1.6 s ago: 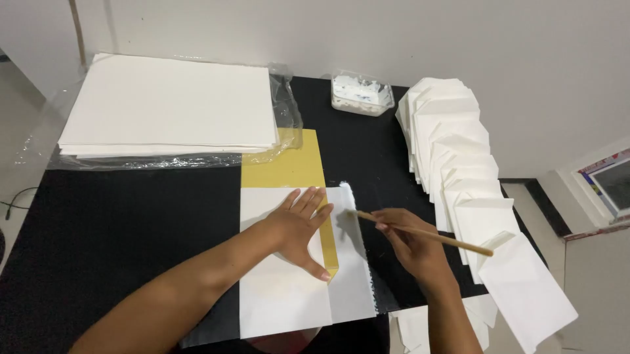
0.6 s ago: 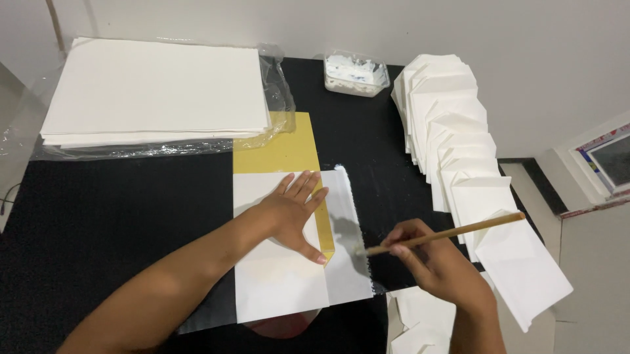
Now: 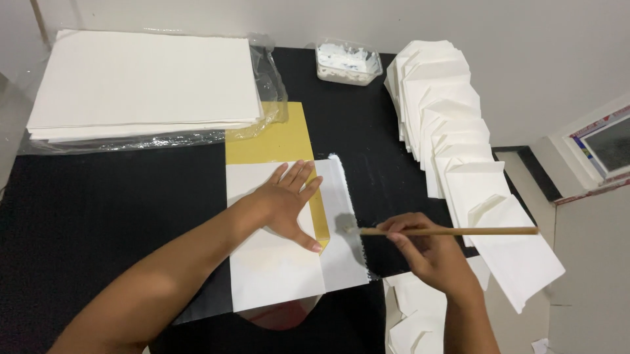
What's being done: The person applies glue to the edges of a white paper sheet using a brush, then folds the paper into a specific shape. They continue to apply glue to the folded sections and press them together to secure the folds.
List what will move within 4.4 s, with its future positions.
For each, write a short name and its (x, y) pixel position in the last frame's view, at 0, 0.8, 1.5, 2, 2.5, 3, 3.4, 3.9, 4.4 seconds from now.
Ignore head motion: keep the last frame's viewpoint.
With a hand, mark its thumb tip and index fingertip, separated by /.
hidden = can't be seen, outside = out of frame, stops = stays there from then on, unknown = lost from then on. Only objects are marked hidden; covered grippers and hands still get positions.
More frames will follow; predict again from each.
long wooden glue brush: (443, 231) (470, 281) (480, 245) (427, 160) (411, 44) (379, 32) (405, 45) (439, 115) (466, 230)
left hand: (319, 252)/(322, 178) (318, 253)/(323, 180) (318, 256)/(322, 180) (319, 250)/(321, 170) (321, 242)/(321, 171) (316, 244)/(319, 171) (317, 238)/(323, 172) (322, 247)/(322, 171) (322, 248)/(321, 170)
right hand: (392, 237)/(391, 233) (412, 271)/(409, 268) (425, 250)/(423, 249) (390, 178)/(387, 184) (386, 49)/(389, 46) (358, 40)/(360, 41) (383, 38)/(391, 40) (411, 115)/(427, 114) (422, 237)/(436, 237)

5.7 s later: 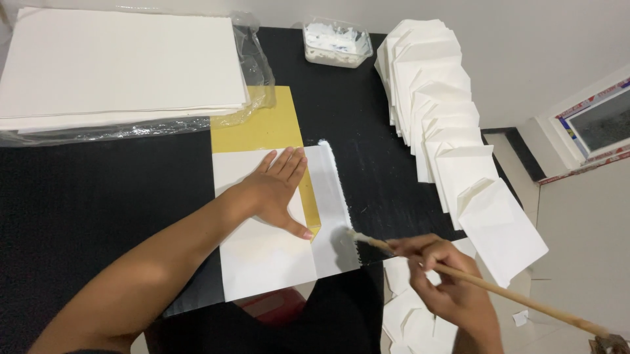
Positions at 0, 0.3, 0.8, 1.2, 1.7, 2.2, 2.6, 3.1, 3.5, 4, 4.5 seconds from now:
long wooden glue brush: (472, 280) (451, 278) (450, 267) (477, 256) (421, 179) (414, 167) (427, 210) (465, 224) (441, 244) (444, 231) (475, 239)
right hand: (412, 266)/(424, 273) (394, 278)/(412, 281) (393, 258)/(406, 264) (417, 270)/(429, 275) (377, 202)/(390, 198) (365, 172)/(379, 170) (381, 227)/(390, 224) (405, 223)/(416, 229) (392, 259)/(410, 262) (391, 233)/(402, 235) (417, 251)/(433, 255)

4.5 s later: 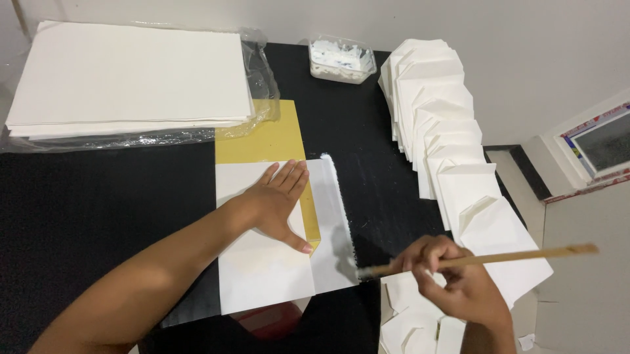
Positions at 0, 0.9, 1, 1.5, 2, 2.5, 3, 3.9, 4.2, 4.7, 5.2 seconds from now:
long wooden glue brush: (472, 261) (442, 75) (414, 59) (374, 68) stops
right hand: (415, 270)/(431, 275) (419, 71)/(425, 72) (404, 51)/(406, 54) (360, 65)/(368, 67) (321, 175)/(321, 154) (314, 179)/(319, 161) (311, 178)/(318, 163) (314, 166)/(318, 168) (306, 165)/(323, 169) (302, 166)/(318, 169) (308, 178)/(322, 155)

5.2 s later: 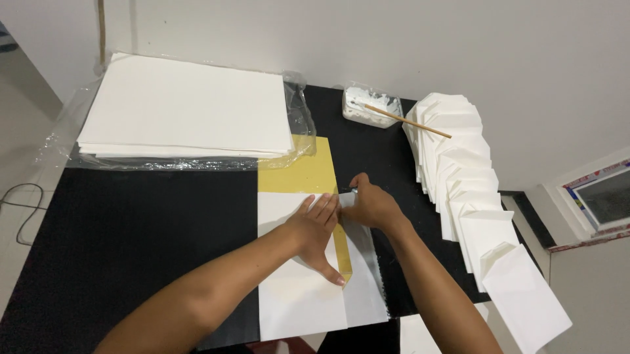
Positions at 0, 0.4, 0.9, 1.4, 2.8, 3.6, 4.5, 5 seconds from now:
left hand: (352, 287)/(339, 214) (352, 288)/(340, 211) (352, 288)/(341, 211) (352, 289)/(342, 210) (334, 271)/(340, 198) (325, 265)/(320, 205) (331, 265)/(315, 206) (328, 267)/(326, 211)
right hand: (340, 212)/(353, 190) (340, 220)/(362, 193) (342, 227)/(366, 194) (343, 223)/(369, 195) (365, 239)/(352, 246) (393, 239)/(359, 227) (387, 218)/(347, 205) (350, 226)/(333, 206)

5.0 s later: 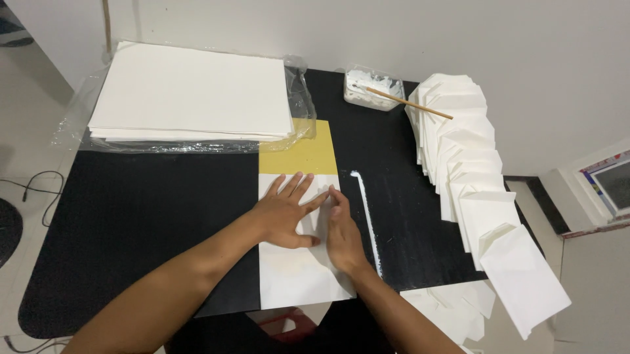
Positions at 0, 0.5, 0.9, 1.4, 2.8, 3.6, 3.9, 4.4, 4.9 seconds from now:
left hand: (324, 245)/(324, 192) (324, 224)/(327, 196) (333, 239)/(326, 194) (333, 235)/(326, 194) (266, 331)/(270, 296) (272, 289)/(279, 245) (279, 244)/(272, 200) (265, 328)/(272, 234) (300, 312)/(295, 264)
right hand: (344, 204)/(331, 187) (319, 250)/(333, 212) (326, 318)/(334, 276) (349, 315)/(339, 281) (332, 247)/(318, 218) (338, 204)/(333, 184) (346, 231)/(341, 202) (349, 312)/(349, 250) (324, 308)/(327, 259)

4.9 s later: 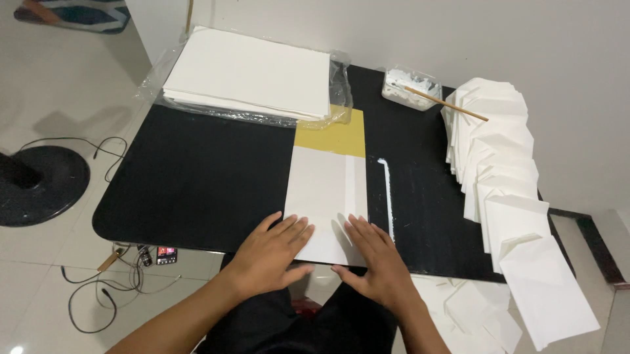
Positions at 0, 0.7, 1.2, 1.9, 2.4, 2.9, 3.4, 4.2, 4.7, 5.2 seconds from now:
left hand: (313, 269)/(314, 227) (318, 250)/(317, 217) (310, 221)/(320, 203) (302, 210)/(306, 213) (327, 201)/(329, 182) (329, 198)/(324, 185) (315, 216)/(326, 193) (320, 228)/(327, 189) (323, 241)/(322, 199) (319, 268)/(323, 226)
right hand: (335, 269)/(345, 224) (355, 263)/(353, 213) (349, 223)/(361, 196) (347, 228)/(353, 200) (344, 221)/(348, 196) (346, 223)/(351, 195) (350, 229)/(338, 203) (341, 217)/(331, 191) (343, 243)/(341, 217) (335, 269)/(335, 236)

